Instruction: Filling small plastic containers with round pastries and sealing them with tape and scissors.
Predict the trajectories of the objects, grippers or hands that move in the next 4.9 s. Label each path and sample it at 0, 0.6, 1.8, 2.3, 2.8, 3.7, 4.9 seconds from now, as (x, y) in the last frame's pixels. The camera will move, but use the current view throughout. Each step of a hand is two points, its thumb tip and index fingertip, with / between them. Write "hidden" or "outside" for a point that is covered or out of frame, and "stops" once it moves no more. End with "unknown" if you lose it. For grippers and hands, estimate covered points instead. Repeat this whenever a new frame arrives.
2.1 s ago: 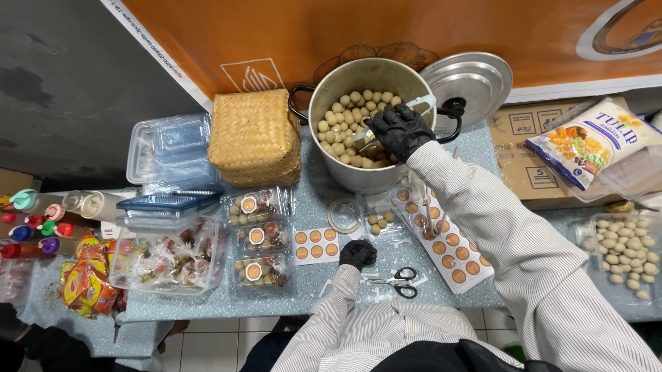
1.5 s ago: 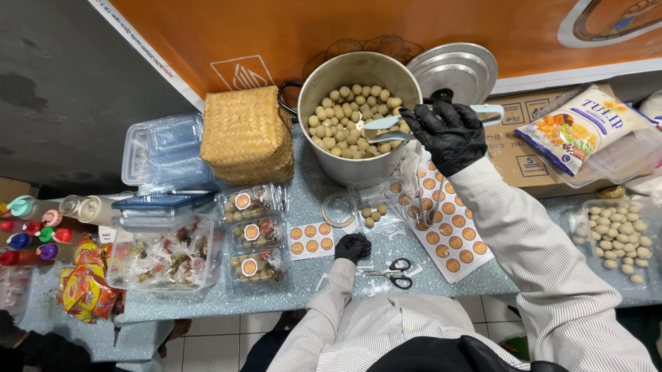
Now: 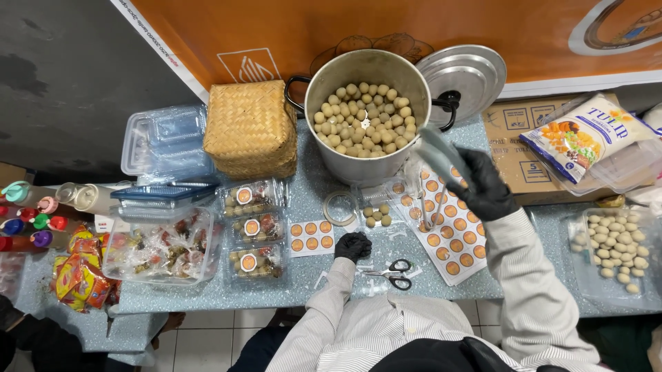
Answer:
light blue tongs: (455, 168) (404, 95) (393, 123) (434, 213) (420, 233) (421, 229) (450, 240)
round pastry: hidden hidden hidden (387, 197) (382, 225) stops
left hand: (366, 235)/(364, 232) (365, 237)/(364, 233) (367, 235)/(365, 234) (367, 238)/(364, 234) (366, 239)/(364, 233) (368, 243)/(363, 233) (354, 266)/(348, 244)
right hand: (443, 187)/(453, 151) (396, 109)/(387, 106) (390, 132)/(385, 124) (427, 232)/(423, 194) (411, 246)/(409, 219) (411, 242)/(429, 211) (445, 249)/(475, 230)

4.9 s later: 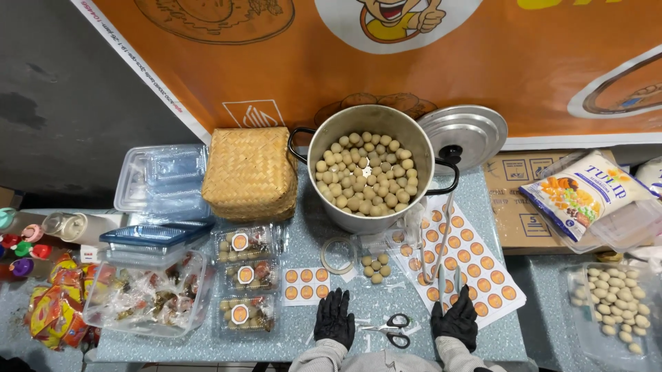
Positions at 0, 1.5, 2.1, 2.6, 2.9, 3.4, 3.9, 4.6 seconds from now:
light blue tongs: (451, 295) (450, 291) (452, 291) (452, 290) (452, 290) (455, 293) (466, 177) (410, 159)
right hand: (446, 304)/(478, 287) (481, 332)/(521, 320) (458, 308)/(492, 293) (452, 302)/(484, 285) (450, 300)/(482, 283) (453, 302)/(487, 286) (451, 186)/(421, 165) (394, 173)/(385, 165)

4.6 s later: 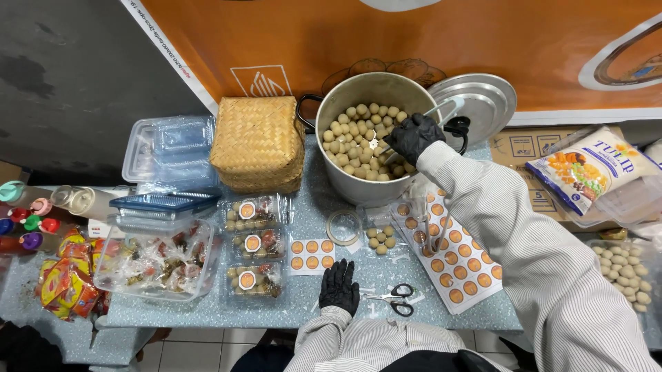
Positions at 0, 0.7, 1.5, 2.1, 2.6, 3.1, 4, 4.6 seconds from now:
light blue tongs: (419, 130) (447, 262) (444, 248) (456, 133) (419, 121) (408, 126) (453, 289) (455, 280)
left hand: (355, 286)/(350, 263) (355, 283)/(351, 259) (358, 288)/(365, 261) (358, 285)/(359, 259) stops
right hand: (403, 144)/(394, 137) (436, 271)/(421, 241) (438, 258)/(431, 224) (434, 141)/(413, 127) (396, 130)/(396, 126) (390, 138)/(387, 134) (435, 292)/(432, 263) (439, 284)/(436, 254)

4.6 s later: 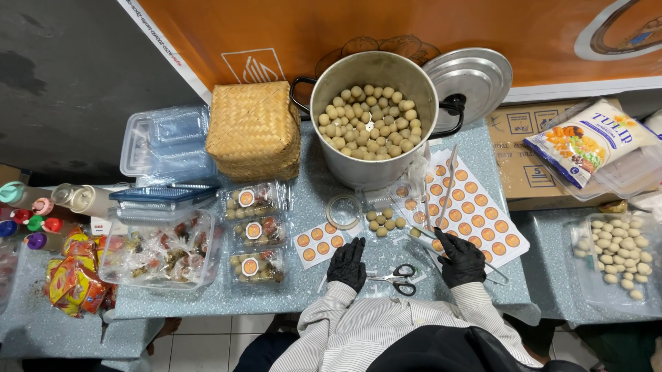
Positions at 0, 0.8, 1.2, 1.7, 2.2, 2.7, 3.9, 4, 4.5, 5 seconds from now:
light blue tongs: (456, 254) (437, 226) (443, 212) (409, 101) (399, 106) (479, 200) (440, 229) (440, 231) (445, 218) (440, 212)
round pastry: (415, 232) (399, 212) stops
round pastry: hidden hidden hidden hidden hidden (409, 183) (398, 229) stops
left hand: (361, 267)/(361, 240) (361, 267)/(360, 240) (362, 266)/(361, 239) (360, 265)/(360, 239) (360, 265)/(359, 238) (361, 267)/(361, 240) (361, 267)/(360, 240) (362, 267)/(360, 240) (358, 263)/(353, 235) (333, 252)/(322, 228)
right hand: (441, 259)/(436, 230) (423, 234)/(419, 207) (432, 228)/(419, 197) (389, 117)/(366, 109) (384, 121)/(364, 112) (458, 205)/(448, 176) (435, 240)/(414, 219) (432, 242)/(417, 219) (429, 233)/(462, 204) (419, 220)/(441, 199)

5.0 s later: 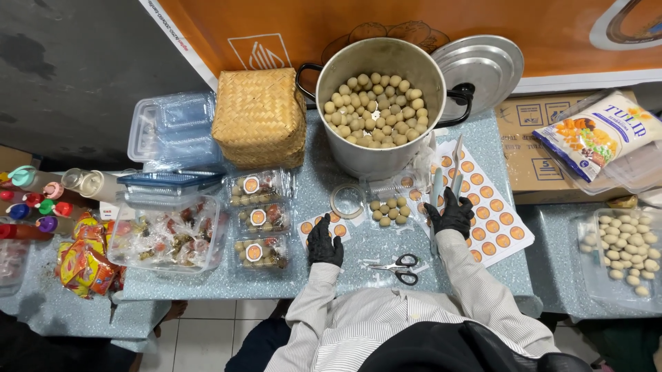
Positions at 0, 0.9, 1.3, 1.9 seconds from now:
black-handled scissors: (397, 268) (394, 268) (399, 267) (422, 246)
small orange sticker sheet: (323, 230) (340, 230) (359, 240) (383, 257)
left hand: (337, 239)/(326, 215) (346, 247)/(344, 240) (354, 246)/(352, 236) (386, 272)/(399, 266)
right hand: (424, 209)/(447, 189) (402, 274)/(399, 256) (406, 279)/(404, 259) (408, 255)/(407, 248)

